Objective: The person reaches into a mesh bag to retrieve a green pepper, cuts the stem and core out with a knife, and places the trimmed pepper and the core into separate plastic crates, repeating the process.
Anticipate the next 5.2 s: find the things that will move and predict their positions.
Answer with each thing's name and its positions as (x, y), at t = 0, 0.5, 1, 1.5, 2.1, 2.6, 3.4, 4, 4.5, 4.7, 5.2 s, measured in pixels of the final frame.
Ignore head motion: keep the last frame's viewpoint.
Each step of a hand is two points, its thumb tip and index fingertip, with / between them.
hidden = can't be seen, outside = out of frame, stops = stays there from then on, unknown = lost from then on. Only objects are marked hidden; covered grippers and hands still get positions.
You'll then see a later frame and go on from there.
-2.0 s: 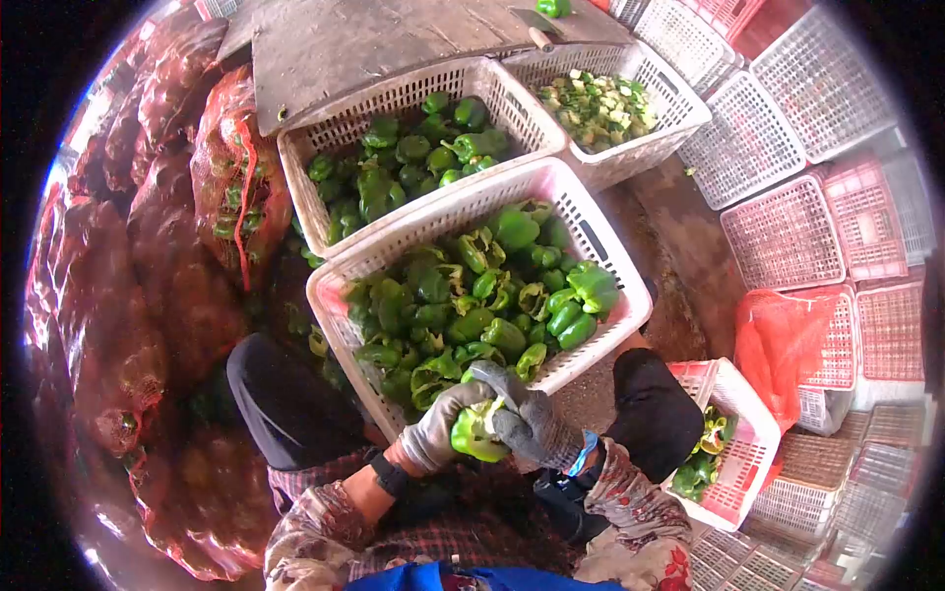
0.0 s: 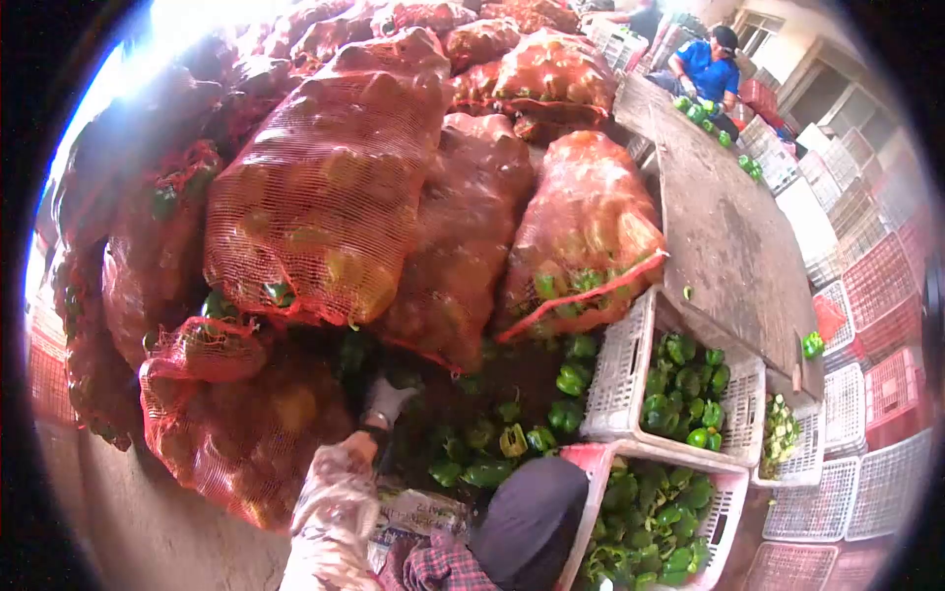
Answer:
small curved knife with wooden handle: hidden (657, 555) (708, 590) outside outside outside (735, 549) outside outside outside outside
large green bell pepper: hidden (684, 503) (716, 566) (720, 571) outside outside (687, 565) (691, 584) outside (670, 589) (748, 534)
left hand: (420, 392)/(396, 370) (645, 570)/(669, 447) outside/(715, 541) (712, 590)/(717, 547) outside/(685, 572) outside/(658, 587) outside/(695, 533) outside/(690, 547) outside/(670, 589) (678, 579)/(676, 575) (731, 551)/(760, 520)
right hand: outside (683, 543)/(659, 555) (692, 590)/(700, 577) outside outside/(674, 578) outside (719, 547)/(738, 530) outside/(700, 579) outside outside outside

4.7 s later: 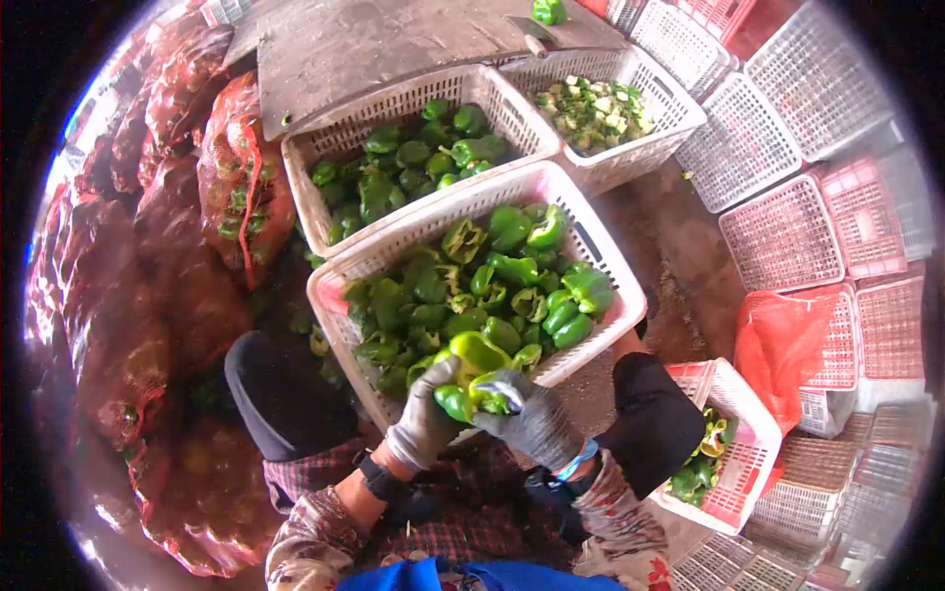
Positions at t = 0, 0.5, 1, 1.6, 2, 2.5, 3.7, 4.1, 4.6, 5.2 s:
small curved knife with wooden handle: (506, 399) (716, 472) (675, 312) (490, 375) (443, 386) (382, 400) (388, 375) (475, 377) (473, 386) (486, 307)
large green bell pepper: (472, 377) (556, 229) (593, 289) hidden hidden hidden hidden hidden hidden hidden
green bell pepper with long stem: hidden hidden hidden (179, 407) (193, 395) (203, 393) (326, 349) (326, 341) (436, 401) (266, 336)
left hand: (451, 362)/(480, 352) (557, 266)/(551, 200) (570, 281)/(575, 243) (189, 417)/(188, 410) (213, 390)/(195, 386) (195, 394)/(202, 381) (344, 393)/(313, 308) (307, 359)/(319, 289) (449, 424)/(442, 371) (230, 337)/(270, 300)
right hand: (476, 419)/(486, 386) (714, 447)/(714, 430) (639, 295)/(660, 265) (463, 332)/(485, 302) (430, 427)/(449, 411) (364, 411)/(378, 392) (377, 403)/(393, 395) (434, 412)/(451, 376) (434, 430)/(456, 355) (419, 334)/(459, 274)

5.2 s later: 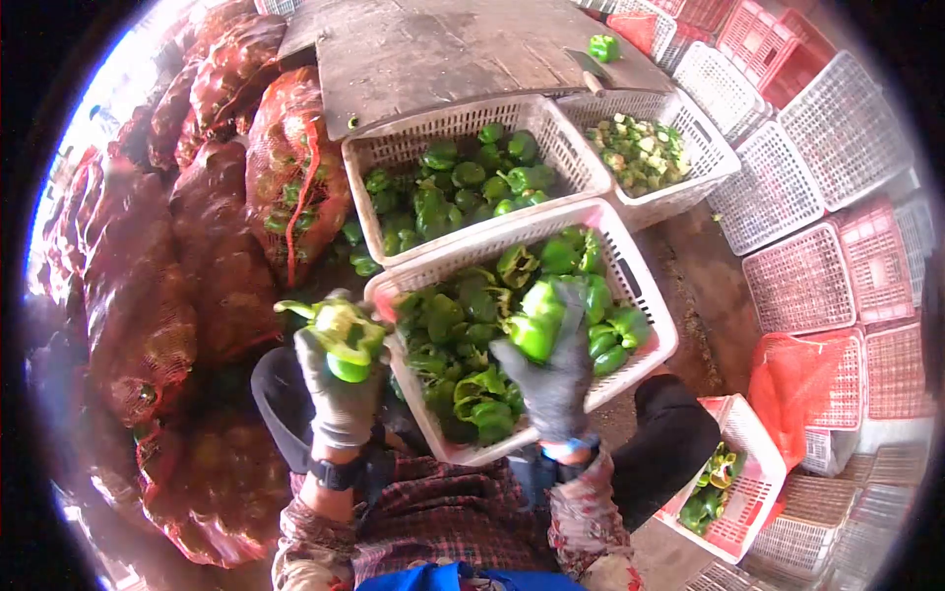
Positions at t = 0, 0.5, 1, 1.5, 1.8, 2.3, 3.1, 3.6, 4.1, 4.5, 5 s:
small curved knife with wooden handle: (561, 332) (501, 380) (536, 401) (589, 324) (687, 179) (576, 236) (303, 397) (510, 412) (578, 416) (565, 435) (557, 429)
green bell pepper with long stem: (345, 337) (469, 378) (506, 412) hidden hidden hidden hidden hidden hidden hidden hidden
green bell pepper: hidden hidden hidden hidden (180, 410) (257, 379) (140, 396) (459, 429) (570, 408) (540, 426) (550, 414)
left hand: (308, 333)/(351, 301) (475, 410)/(450, 334) (508, 398)/(521, 383) (509, 338)/(517, 329) (277, 333)/(289, 310) (275, 395)/(260, 380) (167, 382)/(195, 333) (483, 412)/(439, 344) (541, 412)/(532, 352) (531, 444)/(536, 403) (479, 364)/(494, 350)
right hand: (497, 351)/(539, 300) (460, 400)/(480, 361) (506, 418)/(511, 404) (569, 322)/(567, 307) (612, 143)/(612, 137) (592, 431)/(604, 417) (301, 421)/(301, 404) (486, 435)/(490, 438) (532, 425)/(582, 359) (525, 451)/(540, 392) (525, 431)/(549, 386)

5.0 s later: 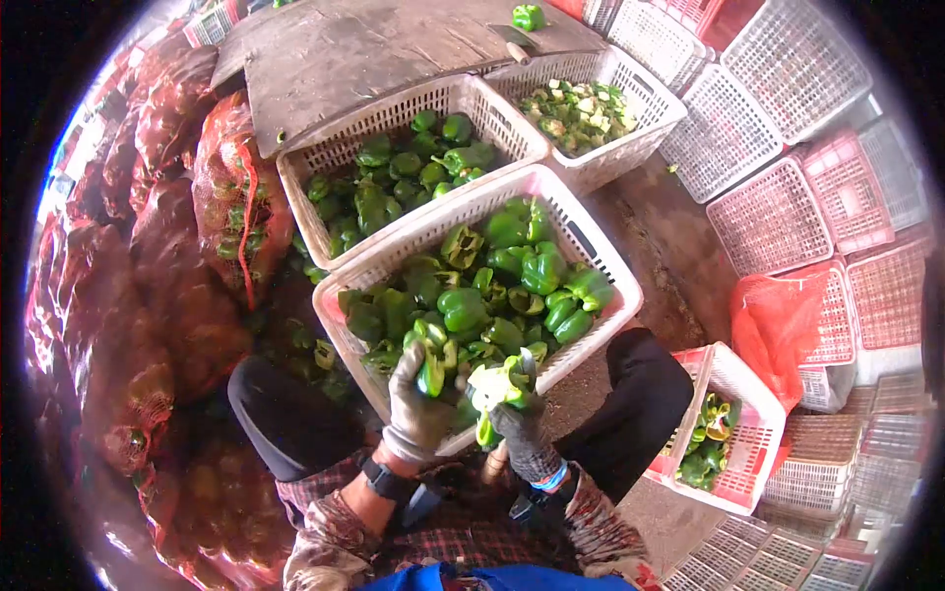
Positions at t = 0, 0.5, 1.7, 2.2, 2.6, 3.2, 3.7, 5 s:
small curved knife with wooden handle: (517, 406) (491, 396) (507, 385) (479, 386) (482, 460) (277, 442) (445, 439) (562, 336)
green bell pepper: (499, 392) (466, 397) hidden hidden hidden hidden hidden hidden
small green bell pepper: hidden hidden hidden (266, 442) (306, 420) (208, 422) (336, 351) (439, 365)
left hand: (418, 351)/(434, 335) (473, 403)/(474, 388) (437, 392)/(443, 353) (274, 459)/(271, 452) (322, 424)/(300, 416) (212, 460)/(190, 392) (321, 366)/(305, 320) (404, 357)/(443, 333)
right hand: (483, 413)/(502, 363) (476, 432)/(477, 373) (491, 362)/(492, 331) (467, 316)/(478, 298) (461, 438)/(471, 425) (281, 465)/(276, 452) (451, 446)/(442, 425) (526, 359)/(547, 319)

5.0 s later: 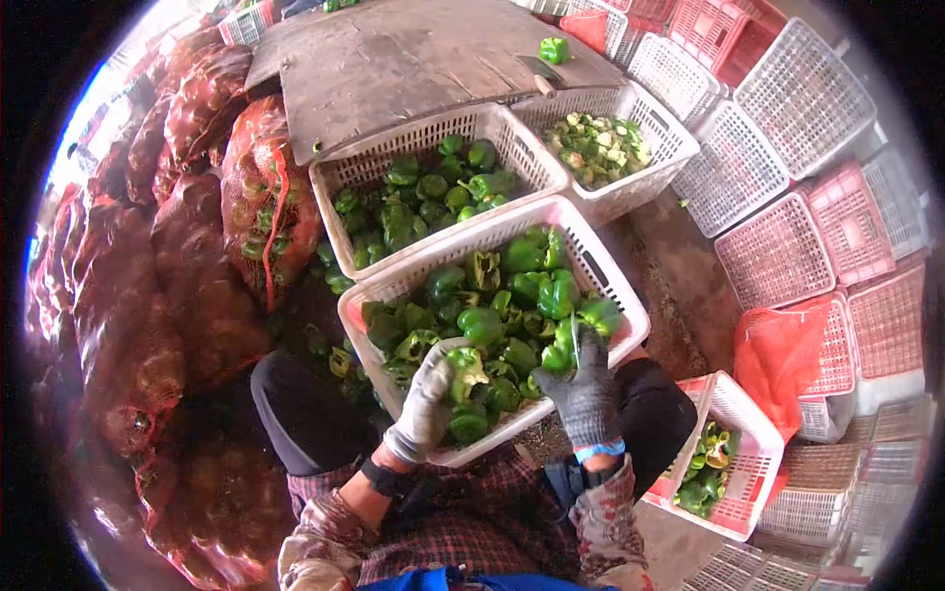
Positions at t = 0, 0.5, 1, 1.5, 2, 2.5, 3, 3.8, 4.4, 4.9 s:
small curved knife with wooden handle: (576, 355) (519, 386) (530, 378) (695, 179) (558, 441) (532, 433) (519, 411) (471, 337) (516, 367) (517, 371)
small green bell pepper: (464, 372) (498, 391) (497, 390) hidden hidden hidden hidden hidden hidden hidden
bunch of green peppers: hidden hidden hidden hidden (308, 383) (310, 375) (263, 346) (461, 314) (511, 343) (506, 341)
left hand: (434, 361)/(468, 344) (486, 385)/(483, 346) (505, 383)/(500, 378) (270, 368)/(265, 339) (316, 413)/(291, 390) (318, 395)/(301, 374) (229, 334)/(261, 310) (387, 312)/(405, 290) (338, 375)/(315, 354) (345, 373)/(336, 353)
right hand: (542, 374)/(563, 339) (482, 409)/(495, 377) (505, 392)/(517, 374) (654, 161)/(646, 164) (535, 418)/(550, 407) (510, 404)/(526, 397) (501, 390)/(517, 382) (481, 319)/(459, 327) (520, 343)/(508, 350) (518, 352)/(508, 355)

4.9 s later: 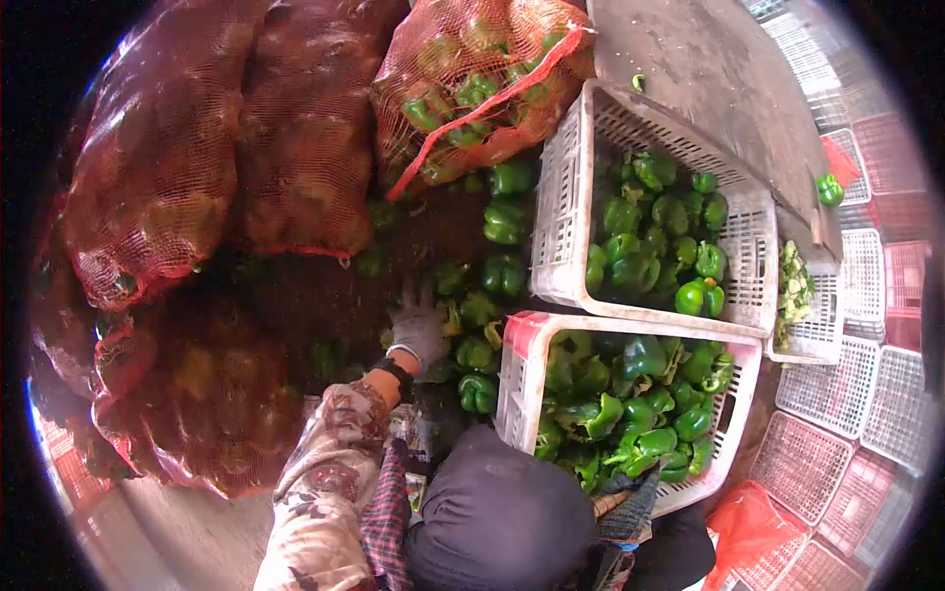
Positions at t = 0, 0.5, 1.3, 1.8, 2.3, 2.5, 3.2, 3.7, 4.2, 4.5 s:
small curved knife with wooden handle: (638, 485) (636, 497) (630, 481) (623, 472) (635, 469) (655, 483) (683, 526) (652, 522) (632, 511) (708, 505)
bunch of green peppers: (647, 451) (650, 461) (630, 451) (618, 442) (628, 445) (656, 451) (667, 501) (650, 515) (620, 517) hidden
split light green pepper: hidden hidden (437, 310) (482, 313) (440, 276) (602, 319) (710, 530) (710, 530) (710, 530) (708, 521)
left hand: (444, 342)/(444, 308) (405, 322)/(388, 296) (434, 315)/(432, 295) (478, 332)/(464, 298) (428, 281)/(443, 283) (533, 292)/(543, 291) (661, 476)/(679, 469) (643, 512)/(650, 488) (627, 499)/(634, 486) (623, 489)/(625, 472)
right hand: (653, 473)/(637, 459) (664, 482)/(653, 462) (641, 465)/(628, 453) (630, 457)/(617, 450) (648, 459)/(637, 449) (667, 473)/(657, 458) (672, 521)/(699, 504) (632, 529)/(654, 512) (624, 513)/(615, 497) (716, 491)/(695, 488)

